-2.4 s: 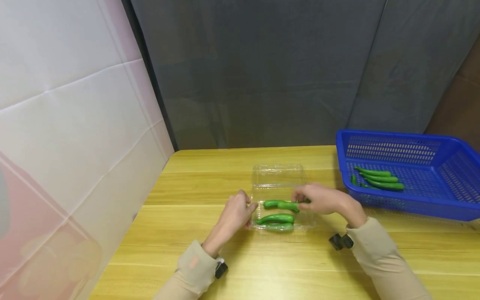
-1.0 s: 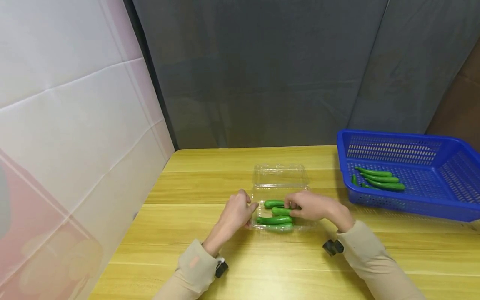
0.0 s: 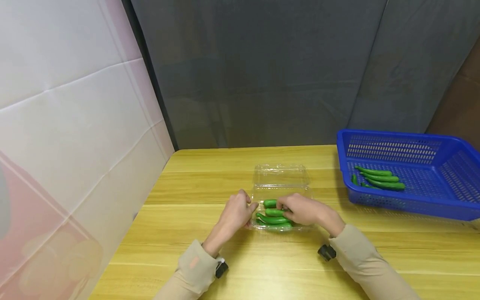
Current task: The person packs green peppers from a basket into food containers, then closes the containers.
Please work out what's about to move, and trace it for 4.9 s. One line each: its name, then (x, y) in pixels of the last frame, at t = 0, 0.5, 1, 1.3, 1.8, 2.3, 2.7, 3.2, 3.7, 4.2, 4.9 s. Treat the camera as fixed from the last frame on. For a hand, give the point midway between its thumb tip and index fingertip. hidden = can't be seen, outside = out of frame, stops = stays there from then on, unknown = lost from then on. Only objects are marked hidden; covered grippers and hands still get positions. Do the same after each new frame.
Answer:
right hand: (271, 212) (271, 212) (272, 211) (272, 211) (272, 210) (274, 207) (277, 201) (282, 193) (289, 184) (295, 179) (303, 175)

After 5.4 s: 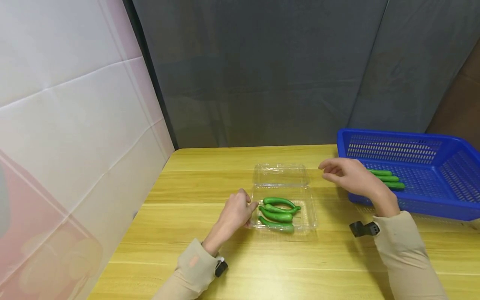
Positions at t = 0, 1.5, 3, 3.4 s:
right hand: (309, 173) (324, 168) (334, 168) (334, 169)

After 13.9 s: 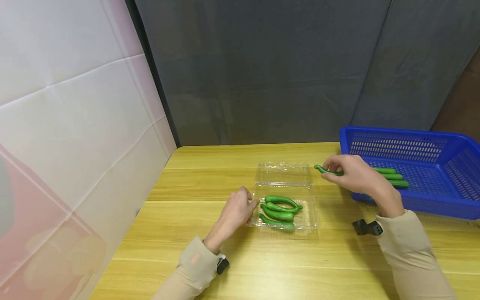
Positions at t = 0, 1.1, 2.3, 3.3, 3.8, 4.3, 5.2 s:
slender dark green pepper: (330, 172) (313, 182) (301, 191) (292, 199) (287, 204) (284, 206) (282, 208)
right hand: (310, 174) (295, 184) (286, 193) (280, 201) (275, 206) (272, 208) (270, 211)

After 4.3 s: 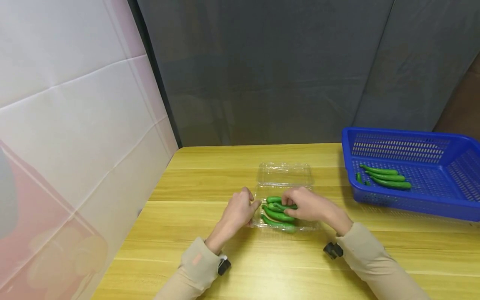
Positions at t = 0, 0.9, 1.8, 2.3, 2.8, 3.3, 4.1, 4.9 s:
right hand: (274, 209) (271, 211) (269, 211) (269, 208) (269, 206) (269, 205) (269, 205) (279, 191)

